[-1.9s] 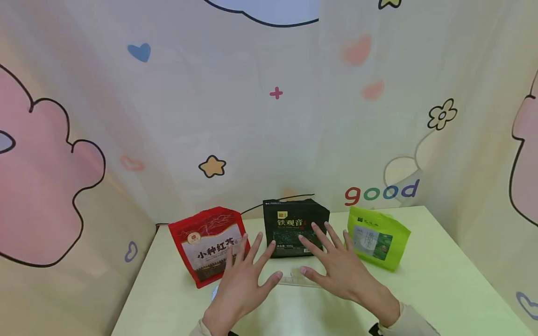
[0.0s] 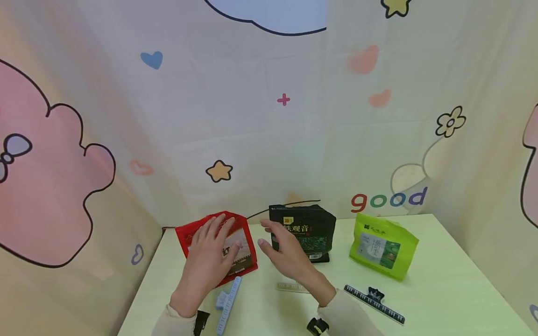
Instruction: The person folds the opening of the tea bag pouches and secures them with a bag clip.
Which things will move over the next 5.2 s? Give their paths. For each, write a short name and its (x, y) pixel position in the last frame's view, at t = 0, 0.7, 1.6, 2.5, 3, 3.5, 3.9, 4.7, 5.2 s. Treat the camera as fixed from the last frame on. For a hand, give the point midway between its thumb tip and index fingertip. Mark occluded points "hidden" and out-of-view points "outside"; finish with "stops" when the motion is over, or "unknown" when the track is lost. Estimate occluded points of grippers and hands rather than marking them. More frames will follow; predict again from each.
left hand: (242, 229) (233, 216) (232, 208) (231, 216) (230, 217) (229, 218) stops
right hand: (263, 227) (251, 218) (246, 214) (246, 218) (246, 220) (246, 221) (246, 223) stops

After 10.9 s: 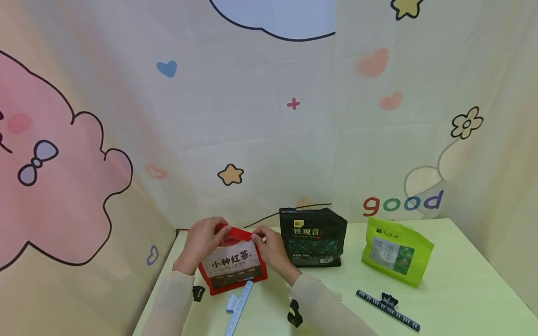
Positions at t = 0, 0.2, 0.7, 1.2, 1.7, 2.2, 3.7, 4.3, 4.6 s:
right hand: (256, 231) (256, 232) (248, 228) (246, 228) (242, 226) (242, 228) (251, 229) stops

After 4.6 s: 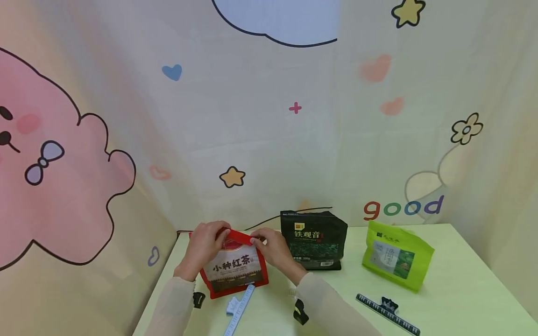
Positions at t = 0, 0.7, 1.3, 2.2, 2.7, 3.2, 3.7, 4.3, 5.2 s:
light blue bag clip: (238, 310) (238, 310) (236, 311) (236, 316) (239, 315) (242, 318) (243, 319) (243, 313) (246, 282)
right hand: (255, 233) (244, 262) (235, 294) (238, 302) (242, 300) (244, 301) (246, 306) (250, 298) (255, 274)

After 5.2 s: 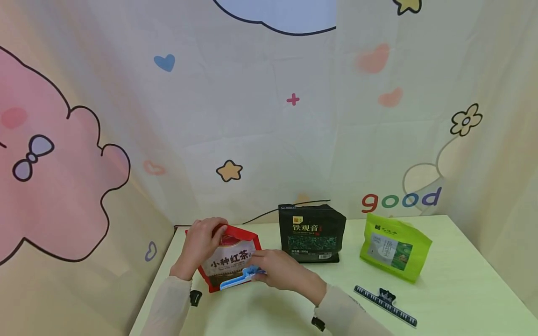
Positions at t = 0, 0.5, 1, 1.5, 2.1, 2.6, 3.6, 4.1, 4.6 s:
light blue bag clip: (245, 276) (247, 255) (251, 238) (253, 230) (254, 229) (256, 231) (252, 233) stops
right hand: (253, 268) (257, 248) (261, 233) (263, 225) (264, 224) (264, 224) (260, 224) stops

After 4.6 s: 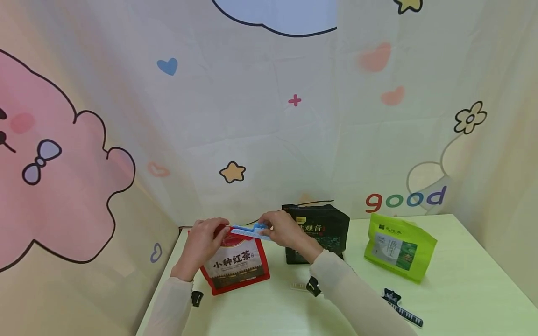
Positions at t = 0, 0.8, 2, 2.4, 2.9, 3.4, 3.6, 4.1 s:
light blue bag clip: (254, 232) (255, 233) (247, 231) (248, 231) (245, 228) (244, 227) stops
right hand: (263, 225) (263, 225) (256, 223) (257, 221) (254, 219) (252, 219) (253, 216) (261, 216)

